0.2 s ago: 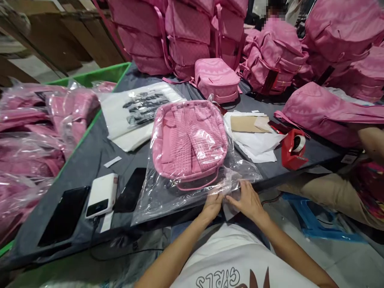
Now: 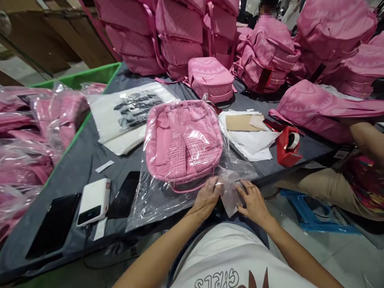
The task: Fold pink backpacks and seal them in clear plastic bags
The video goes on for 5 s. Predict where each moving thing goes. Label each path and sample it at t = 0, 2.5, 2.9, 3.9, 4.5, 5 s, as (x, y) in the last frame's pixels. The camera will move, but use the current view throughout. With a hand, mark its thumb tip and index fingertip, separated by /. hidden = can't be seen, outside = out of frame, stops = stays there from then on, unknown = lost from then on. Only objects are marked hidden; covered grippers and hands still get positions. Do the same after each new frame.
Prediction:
clear plastic bag: (187, 166) (190, 163) (199, 161) (189, 165) (182, 170) (185, 167)
left hand: (217, 190)/(226, 181) (216, 173)/(226, 166) (181, 194)/(184, 183) (152, 215)/(151, 226) (128, 223)/(132, 216) (131, 227)/(131, 222)
right hand: (239, 201)/(235, 185) (245, 187)/(251, 195) (223, 192)/(220, 189) (196, 166)/(196, 164) (195, 188)/(185, 185) (255, 173)/(254, 168)

